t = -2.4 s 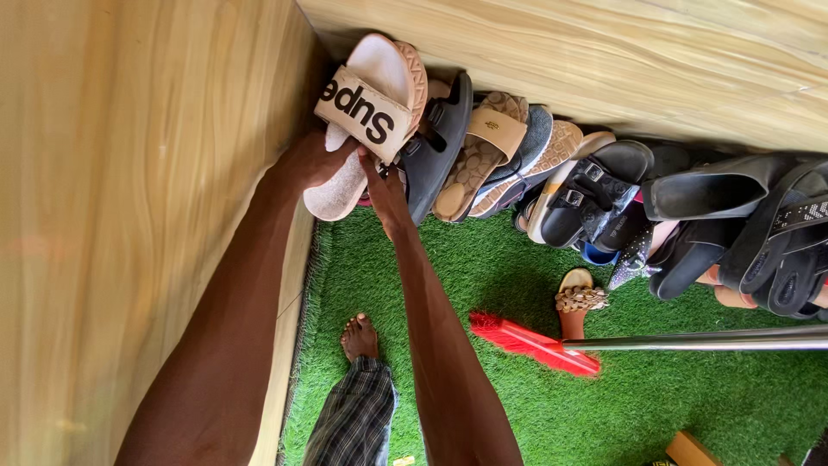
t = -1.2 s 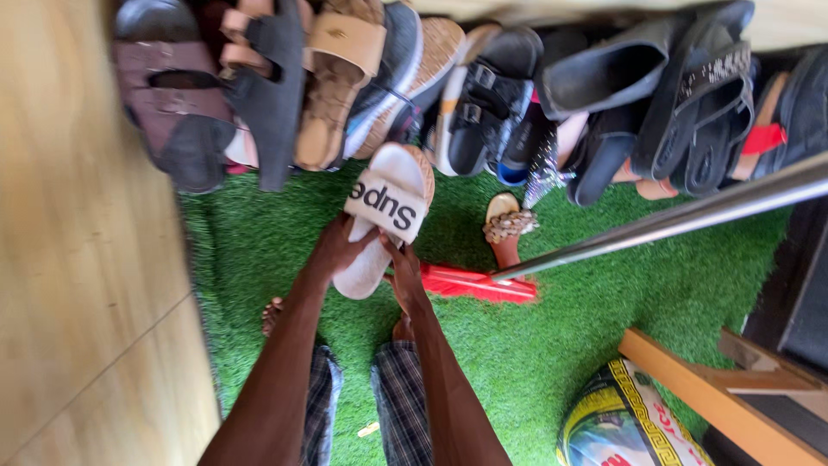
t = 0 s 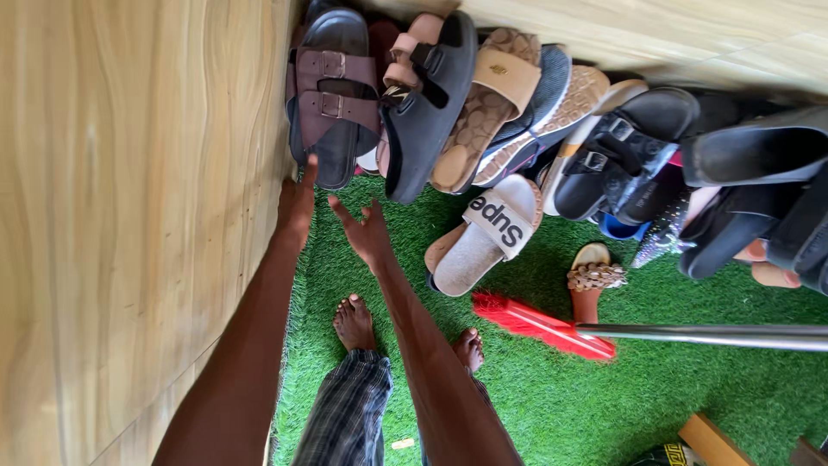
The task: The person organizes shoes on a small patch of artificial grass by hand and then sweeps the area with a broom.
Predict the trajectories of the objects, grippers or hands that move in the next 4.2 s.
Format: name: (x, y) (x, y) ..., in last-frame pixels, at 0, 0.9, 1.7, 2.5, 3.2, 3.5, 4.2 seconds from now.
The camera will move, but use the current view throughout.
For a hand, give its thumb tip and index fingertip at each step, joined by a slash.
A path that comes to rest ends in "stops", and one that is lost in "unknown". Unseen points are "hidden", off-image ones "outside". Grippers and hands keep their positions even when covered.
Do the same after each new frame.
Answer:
brown double-buckle sandals: (334, 97) (331, 232) (546, 299) (477, 282) stops
black Nike sandal: (427, 104) (427, 104) (427, 104) (427, 104) (459, 216) (541, 257) (550, 256)
pink strappy sandals: (408, 54) (408, 54) (408, 54) (408, 54) (408, 54) (408, 54) (389, 76)
white Ellesse slide: hidden (363, 137) (363, 137) (363, 137) (363, 137) (363, 137) (336, 113)
left hand: (313, 160)/(293, 178) (313, 284)/(316, 280) (487, 269)/(441, 230) (394, 239)/(391, 232) (338, 152)/(350, 140) (331, 165)/(330, 155) (338, 136)/(332, 141)
right hand: (333, 204)/(377, 199) (335, 284)/(328, 278) (530, 339)/(521, 333) (473, 303)/(514, 291) (429, 293)/(430, 277) (498, 301)/(516, 288) (386, 146)/(395, 153)

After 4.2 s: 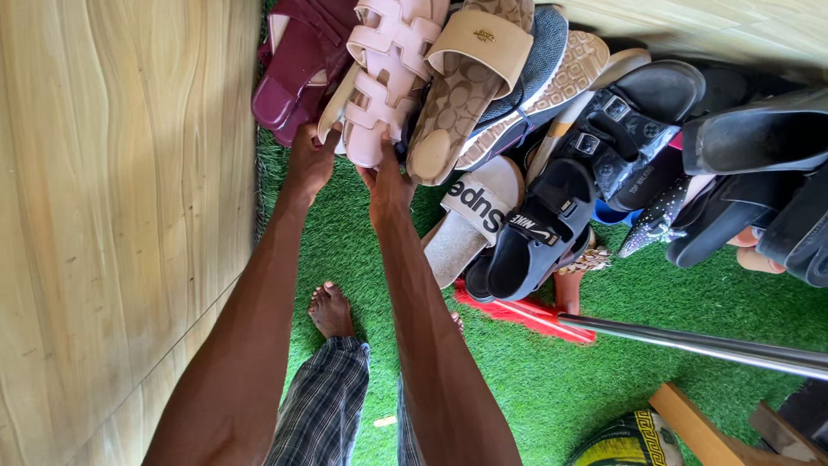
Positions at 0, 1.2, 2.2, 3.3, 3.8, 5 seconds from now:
pink strappy sandals: (388, 71) (499, 315) (437, 395) stops
white Ellesse slide: (336, 110) (433, 274) (431, 226) stops
tan patterned slide: (468, 84) (468, 84) (468, 84) (605, 166) (492, 112) hidden
tan patterned slide: hidden (439, 65) (439, 65) (439, 65) (439, 65) (313, 109)
blue-grey knit sneaker: (533, 71) (533, 71) (533, 71) (675, 163) (290, 105) (290, 105)
blue-grey knit sneaker: hidden (411, 160) (411, 160) (564, 182) (390, 335) (390, 335)
maroon sandals: (300, 65) (300, 65) (300, 65) (300, 65) (318, 97) (257, 82)
left hand: (340, 134)/(335, 139) (408, 341)/(410, 328) (396, 119)/(388, 129) (517, 204)/(506, 167) (324, 151)/(296, 132) (238, 141)/(245, 152)
right hand: (387, 142)/(397, 150) (473, 382)/(471, 359) (460, 130)/(462, 161) (595, 213)/(612, 214) (359, 197)/(366, 166) (294, 160)/(302, 143)

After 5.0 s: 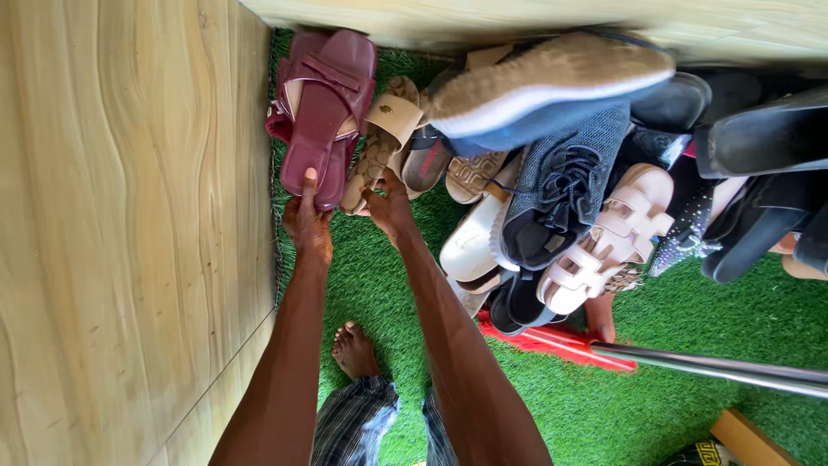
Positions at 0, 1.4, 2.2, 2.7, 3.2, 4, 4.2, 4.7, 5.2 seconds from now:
tan patterned slide: (383, 140) (707, 302) stops
maroon sandals: (323, 116) outside (644, 274) stops
red broom with metal handle: (563, 344) outside outside outside outside (206, 236) (129, 302) outside (101, 303)
left hand: (308, 176)/(313, 185) (748, 396)/(706, 311) outside outside outside outside outside outside outside
right hand: (360, 189)/(366, 170) outside outside outside outside (391, 411)/(439, 417) outside outside outside

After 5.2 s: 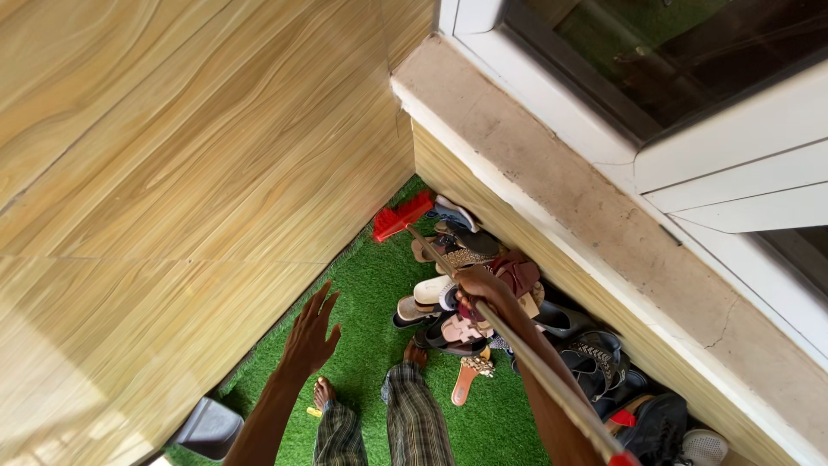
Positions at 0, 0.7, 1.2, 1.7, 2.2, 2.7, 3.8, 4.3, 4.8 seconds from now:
red broom with metal handle: (402, 216) (371, 248) (355, 246) (391, 199) (333, 326) (378, 198) (323, 242) (332, 290) (376, 223)
left hand: (338, 328)/(334, 292) (320, 332)/(313, 300) (314, 349)/(307, 317) (317, 349)/(310, 319) (309, 357)/(300, 327) (313, 355)/(303, 328) (292, 363)/(283, 336) stops
right hand: (457, 281)/(454, 285) (445, 333)/(441, 332) (414, 324)/(413, 323) (460, 288)/(457, 288) (427, 384)/(425, 385) (439, 276)/(438, 277) (385, 318)/(386, 316) (421, 373)/(421, 366) (430, 291)/(430, 295)

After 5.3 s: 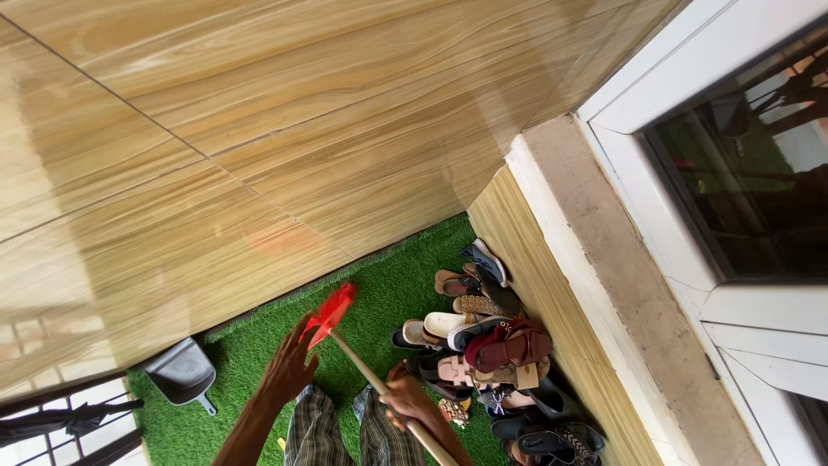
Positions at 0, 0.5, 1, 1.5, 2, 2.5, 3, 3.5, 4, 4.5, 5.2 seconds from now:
red broom with metal handle: (331, 313) (439, 230) (405, 294) (425, 247) (358, 307) (397, 287) (416, 259) (367, 283) (421, 256) (426, 258) (429, 262)
left hand: (319, 356)/(319, 324) (335, 351)/(336, 322) (337, 350)/(339, 319) (352, 346)/(356, 316) (335, 346)/(343, 317) (350, 340)/(356, 309) (344, 335)/(349, 304) (355, 317)/(368, 286) (384, 286)/(399, 257) (382, 293)/(394, 262) (365, 310)/(378, 266)
right hand: (380, 397)/(378, 395) (485, 314)/(483, 319) (463, 377)/(458, 372) (455, 326)/(455, 330) (420, 403)/(419, 392) (443, 379)/(445, 367) (470, 363)/(466, 350) (406, 386)/(404, 384) (460, 336)/(461, 337) (463, 344)/(472, 344) (418, 313)/(432, 311)

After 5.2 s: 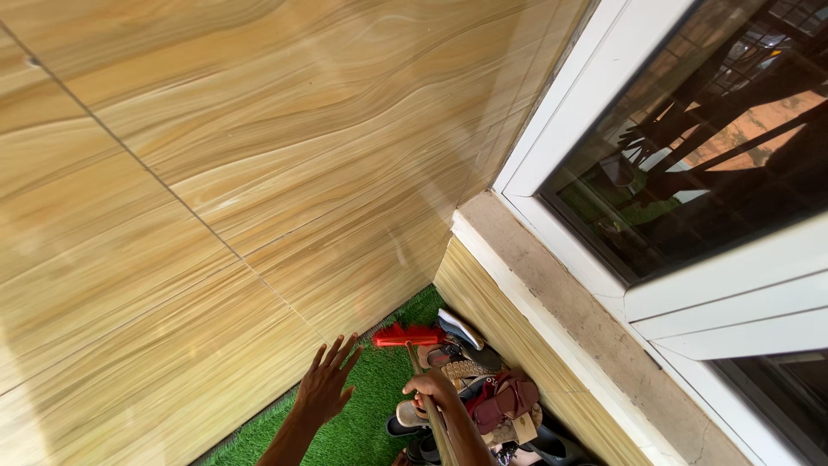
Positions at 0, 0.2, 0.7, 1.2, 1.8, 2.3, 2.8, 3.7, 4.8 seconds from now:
red broom with metal handle: (406, 337) (406, 341) (402, 356) (395, 370) (394, 379) (396, 370) (413, 353) (359, 377) (365, 357)
left hand: (355, 390)/(361, 346) (351, 393)/(355, 347) (341, 402)/(352, 361) (326, 409)/(340, 368) (323, 430)/(337, 375) (319, 433)/(334, 380) (323, 446)/(330, 397) (315, 448)/(316, 400) (299, 446)/(295, 398)
right hand: (405, 386)/(419, 383) (401, 390)/(418, 381) (390, 414)/(415, 391) (384, 452)/(414, 406) (383, 451)/(394, 377) (378, 445)/(396, 399) (415, 440)/(427, 414) outside/(415, 447) (451, 435)/(447, 409)

